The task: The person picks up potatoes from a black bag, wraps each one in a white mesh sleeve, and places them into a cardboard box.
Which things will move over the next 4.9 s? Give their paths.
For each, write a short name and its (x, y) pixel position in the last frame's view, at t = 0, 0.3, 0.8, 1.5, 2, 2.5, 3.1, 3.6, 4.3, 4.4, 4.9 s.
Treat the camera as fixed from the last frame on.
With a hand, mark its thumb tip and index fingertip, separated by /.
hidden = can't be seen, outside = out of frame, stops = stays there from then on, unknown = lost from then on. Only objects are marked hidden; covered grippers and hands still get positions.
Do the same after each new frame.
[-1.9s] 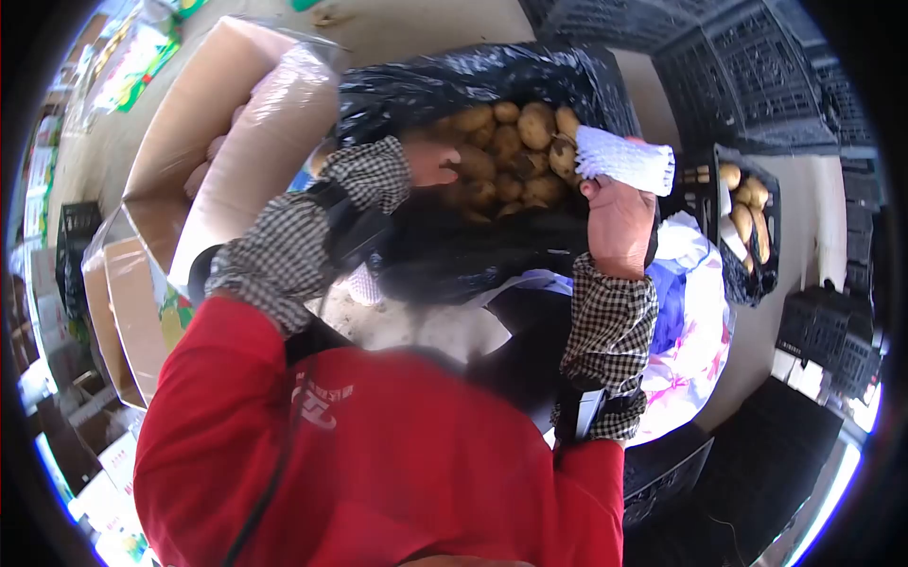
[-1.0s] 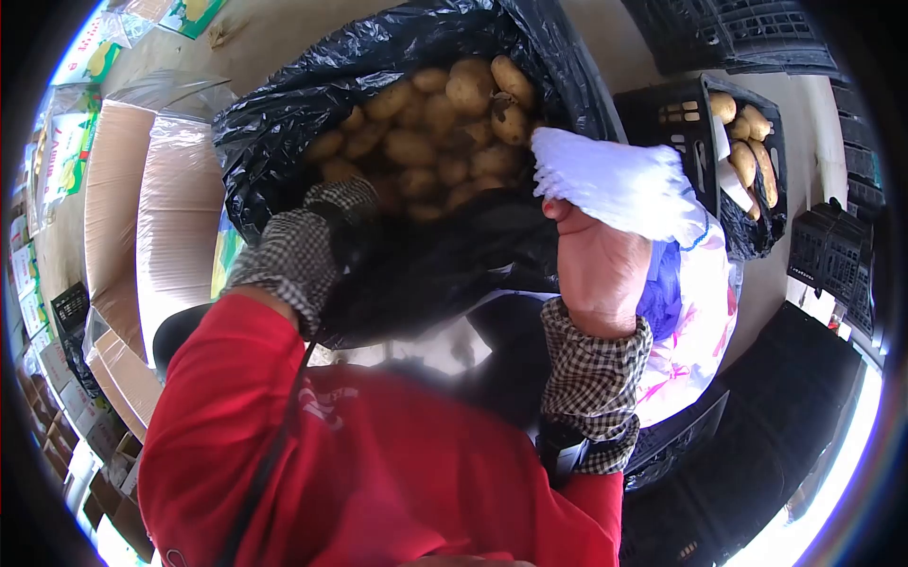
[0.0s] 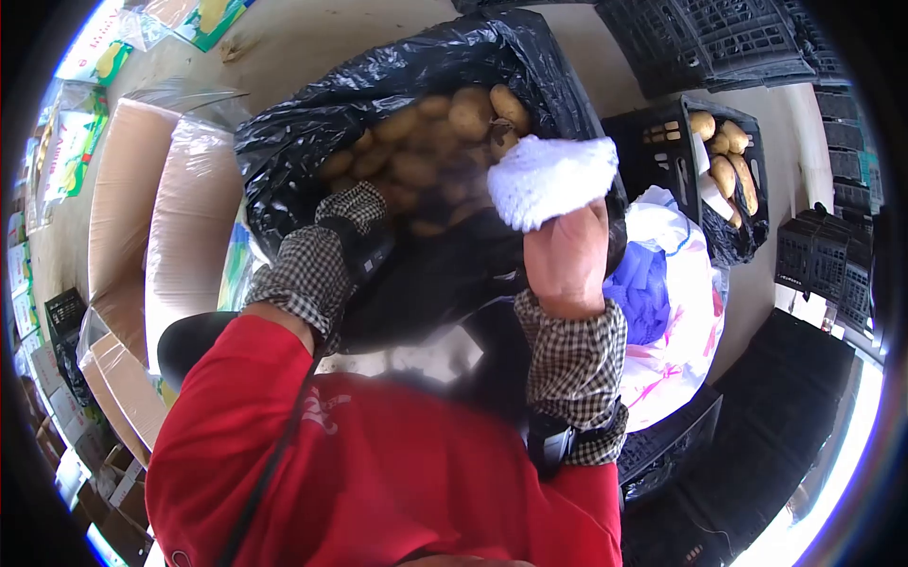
white foam mesh sleeve: (550, 180) (582, 188) (552, 171) (337, 205) (132, 234) (139, 212) stops
white foam mesh sleeve: hidden hidden hidden hidden hidden hidden hidden hidden (562, 310) (518, 313) (361, 265)
large round potato: (420, 180) (434, 185) (457, 192) (334, 220) (132, 240) (137, 217) stops
small yellow potato: hidden hidden (399, 240) (288, 357) (138, 325) hidden hidden hidden hidden hidden hidden
oblong yellow potato: hidden hidden hidden hidden hidden hidden hidden hidden (444, 305) (420, 345) (75, 393)
left hand: (417, 207)/(411, 186) (408, 218)/(405, 196) (437, 217)/(462, 188) (296, 324)/(309, 275) (117, 301)/(111, 280) (57, 394)/(49, 404) (390, 236)/(395, 213) (398, 249)/(400, 230) (425, 334)/(466, 263) (385, 381)/(451, 290) (69, 398)/(72, 376)
right hand: (561, 169)/(554, 137) (592, 169)/(591, 136) (584, 160)/(580, 138) (287, 347)/(245, 344) (278, 368)/(243, 373) (635, 262)/(633, 250) (591, 328)/(596, 305) (585, 308)/(592, 295) (589, 312)/(595, 290) (537, 308)/(540, 283) (387, 266)/(342, 190)

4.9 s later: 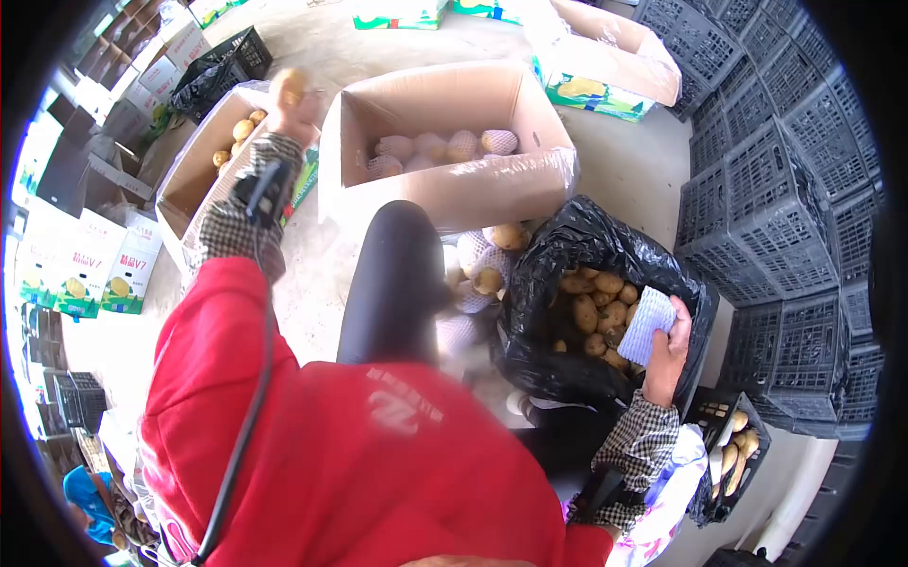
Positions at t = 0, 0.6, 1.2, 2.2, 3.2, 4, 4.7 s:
white foam mesh sleeve: (647, 326) (699, 352) (703, 380) (704, 383) (707, 365) (705, 341) (688, 339)
left hand: (287, 82)/(303, 84) (599, 307)/(602, 301) (565, 357)/(571, 353) (584, 367)/(592, 362) (570, 354)/(582, 351) (521, 155)/(532, 181) (261, 105)/(277, 110)
right hand: (660, 335)/(675, 299) (707, 360)/(715, 349) (714, 384)/(720, 376) (716, 385)/(722, 378) (717, 370)/(724, 360) (714, 349)/(718, 338) (698, 348)/(701, 338)

